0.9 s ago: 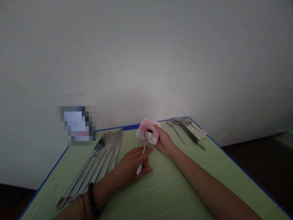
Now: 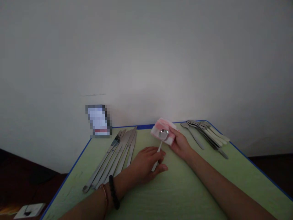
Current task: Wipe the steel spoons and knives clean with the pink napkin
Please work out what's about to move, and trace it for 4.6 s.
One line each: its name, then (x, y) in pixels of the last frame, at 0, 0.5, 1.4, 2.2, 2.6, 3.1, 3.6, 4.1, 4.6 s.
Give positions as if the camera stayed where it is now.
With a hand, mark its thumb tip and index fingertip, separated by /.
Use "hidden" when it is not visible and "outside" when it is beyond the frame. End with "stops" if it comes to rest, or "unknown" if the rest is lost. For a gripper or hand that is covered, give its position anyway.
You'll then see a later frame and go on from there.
pink and white napkin: (163, 131) (163, 131) (165, 132) (161, 135) (163, 132) (161, 136) (161, 135) (162, 133) (164, 131)
left hand: (167, 166)/(162, 166) (165, 165)/(164, 162) (164, 166)/(164, 167) (163, 163)/(165, 162) (164, 163)/(164, 165) (161, 158)/(165, 155) (161, 159)/(165, 156) (162, 161)/(167, 156) (161, 159)/(166, 154)
right hand: (167, 126)/(164, 124) (170, 125)/(164, 123) (164, 132)/(163, 129) (163, 130)/(159, 127) (164, 129)/(160, 124) (161, 134)/(158, 130) (164, 131)/(160, 128) (164, 130)/(159, 126) (167, 128)/(162, 123)

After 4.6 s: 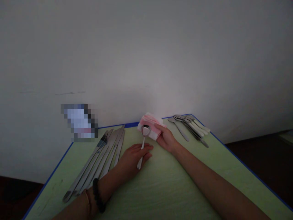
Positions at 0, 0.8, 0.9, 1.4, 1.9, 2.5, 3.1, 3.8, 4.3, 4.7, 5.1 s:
small steel spoon: (143, 144) (141, 145) (141, 145) (139, 144) (141, 145) (147, 146) (150, 141) (150, 142) (148, 143) (141, 131) (147, 136)
pink and white napkin: (151, 126) (149, 127) (149, 128) (146, 130) (146, 131) (150, 130) (151, 132) (153, 128) (151, 129) stops
left hand: (149, 154)/(154, 149) (148, 154)/(152, 149) (148, 154)/(152, 148) (147, 152)/(148, 148) (149, 155)/(150, 151) (153, 166)/(154, 163) (151, 160)/(156, 157) (150, 158)/(154, 161) (149, 156)/(155, 156) (142, 145)/(144, 134) (143, 148)/(146, 134)
right hand: (153, 124)/(148, 119) (152, 125)/(149, 122) (153, 125)/(148, 121) (151, 128)/(147, 124) (151, 127)/(146, 125) (149, 130)/(149, 128) (151, 128)/(149, 129) (151, 125)/(152, 126) (152, 124)/(150, 125) (151, 124)/(149, 123) (156, 120)/(150, 121)

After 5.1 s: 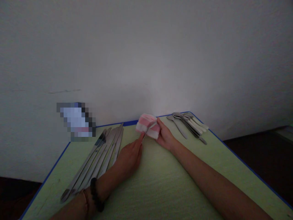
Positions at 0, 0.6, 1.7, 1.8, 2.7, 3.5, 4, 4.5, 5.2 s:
small steel spoon: (145, 134) (142, 139) (141, 140) (141, 140) (143, 141) (142, 140) (141, 139) (141, 139) (143, 141)
left hand: (141, 146)/(145, 132) (139, 141)/(138, 139) (141, 143)/(144, 144) (141, 143)/(144, 144) (141, 145)/(145, 145) (141, 143)/(144, 146) (141, 140)/(143, 143) (140, 141)/(144, 145) (142, 144)/(145, 149)
right hand: (154, 117)/(149, 119) (147, 126)/(145, 124) (149, 126)/(144, 122) (150, 126)/(144, 123) (148, 129)/(145, 128) (146, 128)/(145, 125) (148, 127)/(146, 124) (150, 127)/(145, 123) (150, 128)/(146, 128)

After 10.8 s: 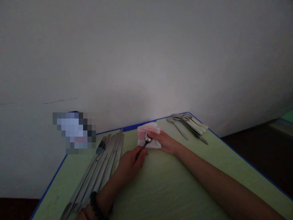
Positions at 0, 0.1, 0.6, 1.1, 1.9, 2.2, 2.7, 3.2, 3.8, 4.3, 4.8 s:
small steel spoon: (143, 147) (143, 147) (147, 142) (146, 144) (146, 143) (145, 144) stops
pink and white napkin: (149, 134) (149, 135) (154, 130) (154, 132) (153, 131) stops
left hand: (145, 150)/(146, 158) (146, 150)/(145, 158) (143, 149)/(146, 152) (144, 151)/(146, 155) (145, 155)/(150, 155) (146, 157)/(151, 157) stops
right hand: (148, 133)/(144, 133) (148, 133)/(144, 133) (153, 124)/(151, 125) (153, 127)/(150, 129) (152, 123)/(150, 125) (151, 125)/(149, 126) stops

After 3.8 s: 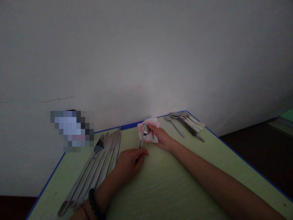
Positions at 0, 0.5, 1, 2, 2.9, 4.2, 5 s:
pink and white napkin: (148, 130) (148, 130) (148, 130) (151, 128) (145, 128) (145, 128) (142, 127)
left hand: (143, 154)/(148, 155) (142, 154)/(147, 155) (143, 155)/(148, 155) (142, 149)/(143, 140) (139, 148)/(140, 144) (137, 157)/(147, 147) (138, 156)/(143, 149)

